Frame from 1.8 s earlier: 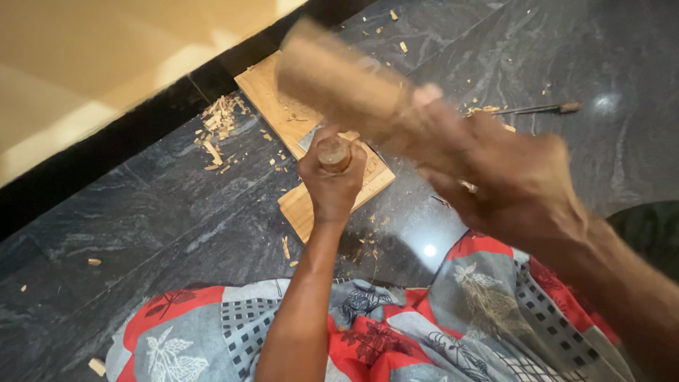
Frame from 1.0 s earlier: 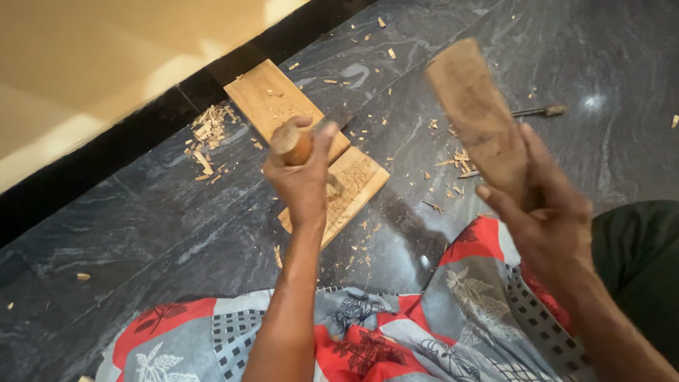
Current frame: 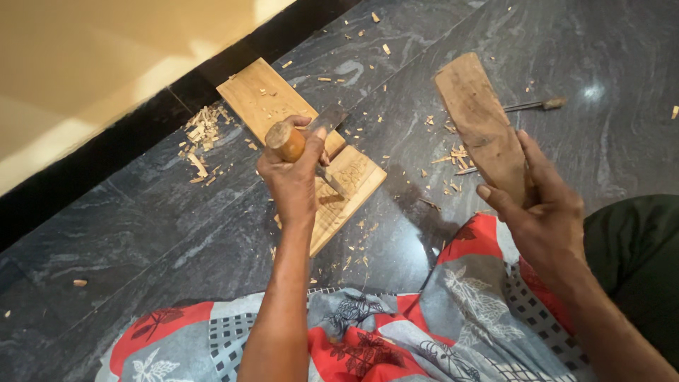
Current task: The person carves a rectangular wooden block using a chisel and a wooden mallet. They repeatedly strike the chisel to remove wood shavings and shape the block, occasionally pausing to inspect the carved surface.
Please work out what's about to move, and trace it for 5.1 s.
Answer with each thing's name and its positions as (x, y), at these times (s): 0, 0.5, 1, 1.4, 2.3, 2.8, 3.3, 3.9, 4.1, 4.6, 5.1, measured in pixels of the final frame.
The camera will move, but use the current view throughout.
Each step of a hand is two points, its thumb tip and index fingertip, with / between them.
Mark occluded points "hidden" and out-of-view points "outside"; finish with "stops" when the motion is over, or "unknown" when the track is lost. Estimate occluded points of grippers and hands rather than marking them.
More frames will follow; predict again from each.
wooden mallet: (488, 132) (479, 131) (414, 78) (461, 169) (456, 172) (379, 104) (431, 156) (404, 209) (403, 207) (406, 207) (421, 155)
chisel with round wooden handle: (308, 161) (317, 155) (349, 146) (295, 165) (314, 162) (330, 152) (271, 178) (262, 171) (283, 171) (294, 173) (310, 159)
small carved wooden block: (332, 198) (332, 198) (332, 198) (332, 198) (332, 198) (332, 198) (332, 198) (312, 204) stops
left hand: (320, 132)/(309, 121) (342, 138)/(327, 126) (379, 141)/(362, 129) (304, 139)/(286, 121) (330, 126)/(321, 122) (358, 134)/(345, 125) (255, 139)/(243, 143) (265, 131)/(247, 122) (294, 139)/(279, 128) (306, 147)/(294, 135) (339, 146)/(327, 133)
right hand: (483, 190)/(521, 133) (478, 193)/(516, 132) (439, 148)/(464, 60) (462, 208)/(487, 154) (463, 215)/(484, 170) (433, 175)/(426, 102) (440, 198)/(460, 150) (411, 240)/(422, 205) (417, 244)/(423, 226) (417, 243)/(418, 223) (423, 214)/(453, 152)

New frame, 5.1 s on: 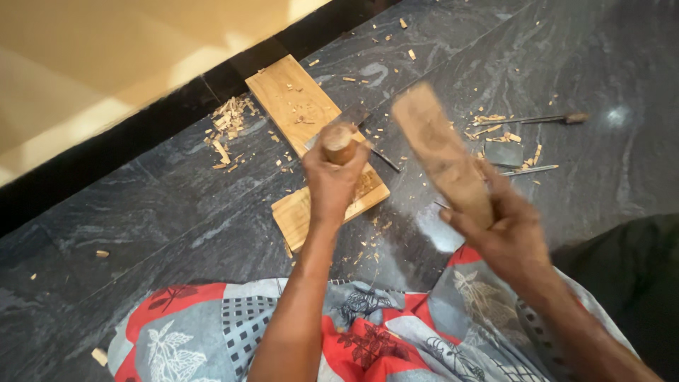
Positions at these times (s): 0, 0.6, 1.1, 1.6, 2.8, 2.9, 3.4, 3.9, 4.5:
wooden mallet: (446, 157) (407, 136) (466, 161) (458, 167) (453, 167) (453, 166) (451, 167) (440, 140) (390, 60)
chisel with round wooden handle: (338, 154) (347, 155) (330, 164) (332, 162) (312, 166) (312, 166) (308, 166) (316, 168) (331, 161)
left hand: (366, 143)/(356, 130) (374, 151)/(361, 142) (347, 141)/(333, 134) (354, 139)/(339, 132) (312, 135)/(302, 135) (313, 135)/(302, 136) (309, 134)/(302, 135) (320, 138)/(311, 136) (345, 137)/(330, 132)
right hand: (444, 213)/(477, 156) (446, 193)/(454, 124) (464, 209)/(485, 161) (458, 213)/(481, 165) (453, 214)/(479, 170) (453, 214)/(479, 168) (452, 215)/(478, 167) (443, 201)/(475, 136) (411, 140)/(446, 37)

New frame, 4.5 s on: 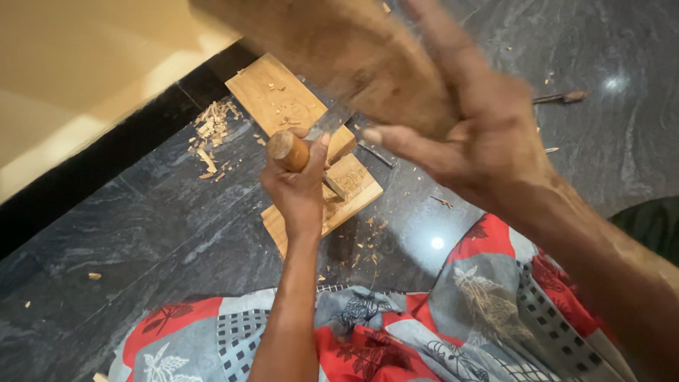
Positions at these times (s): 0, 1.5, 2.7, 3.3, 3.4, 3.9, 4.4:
wooden mallet: (350, 58) (290, 77) (364, 104) (463, 171) (459, 171) (432, 210) (421, 182)
chisel with round wooden handle: (309, 168) (293, 166) (331, 147) (301, 170) (298, 172) (263, 175) (478, 263)
left hand: (322, 141)/(305, 137) (300, 134)/(287, 134) (358, 134)/(340, 129) (320, 141)/(302, 135) (320, 142)/(303, 135) (270, 148)/(254, 131) (476, 276)/(526, 248)
right hand: (384, 144)/(408, 27) (347, 136)/(314, 41) (406, 157)/(393, 80) (464, 222)/(492, 165) (459, 223)/(481, 172) (434, 238)/(438, 219) (478, 254)/(456, 224)

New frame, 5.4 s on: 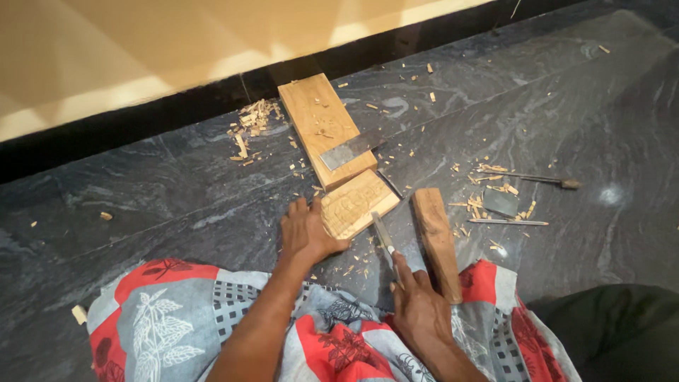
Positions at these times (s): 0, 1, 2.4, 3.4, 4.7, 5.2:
chisel with round wooden handle: (392, 257) (393, 256) (398, 248) (417, 245) (398, 251) (404, 242)
small carved wooden block: (349, 209) (361, 206) (365, 205) stops
left hand: (346, 246)/(316, 199) (367, 246)/(327, 210) (362, 243)/(330, 208) (354, 244)/(327, 192) stops
right hand: (395, 288)/(399, 255) (389, 285)/(398, 250) (400, 280)/(403, 243) (418, 264)/(422, 237) (400, 280)/(400, 245) (410, 267)/(407, 238)

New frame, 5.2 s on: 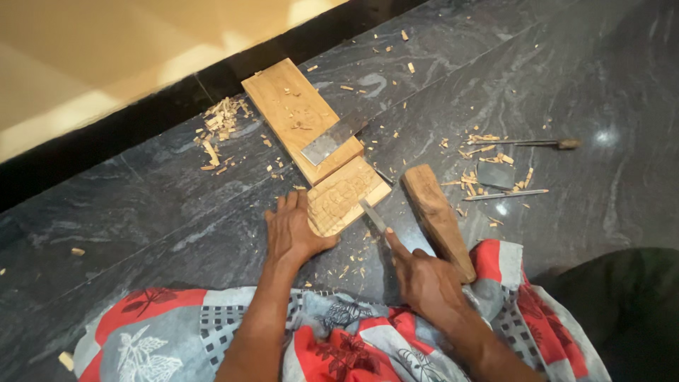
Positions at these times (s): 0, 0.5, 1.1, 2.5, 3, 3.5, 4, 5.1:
left hand: (335, 240)/(306, 194) (338, 240)/(304, 192) (350, 242)/(312, 202) (343, 241)/(312, 198) (335, 240)/(313, 193) stops
right hand: (399, 263)/(392, 232) (381, 277)/(383, 239) (390, 279)/(388, 236) (392, 261)/(393, 231) (391, 273)/(385, 241) (394, 267)/(389, 237) (395, 274)/(386, 239) (396, 266)/(387, 234)

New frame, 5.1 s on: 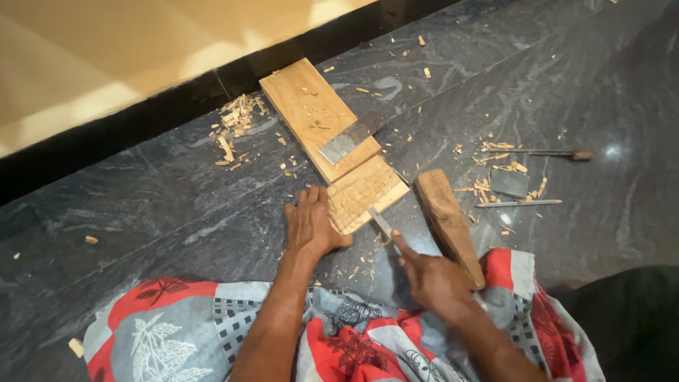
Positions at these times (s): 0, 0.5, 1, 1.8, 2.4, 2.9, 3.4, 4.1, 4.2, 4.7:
chisel with round wooden handle: (399, 243) (400, 251) (399, 246) (397, 254) (395, 253) (397, 262) (396, 251) (395, 243) (400, 243) (404, 233)
right hand: (404, 265)/(396, 234) (409, 266)/(401, 239) (409, 267)/(395, 236) (407, 278)/(395, 247) (409, 278)/(393, 243) (398, 268)/(390, 242) (404, 275)/(394, 244) (400, 265)/(393, 236) (404, 262)/(399, 232) (406, 255)/(404, 224)

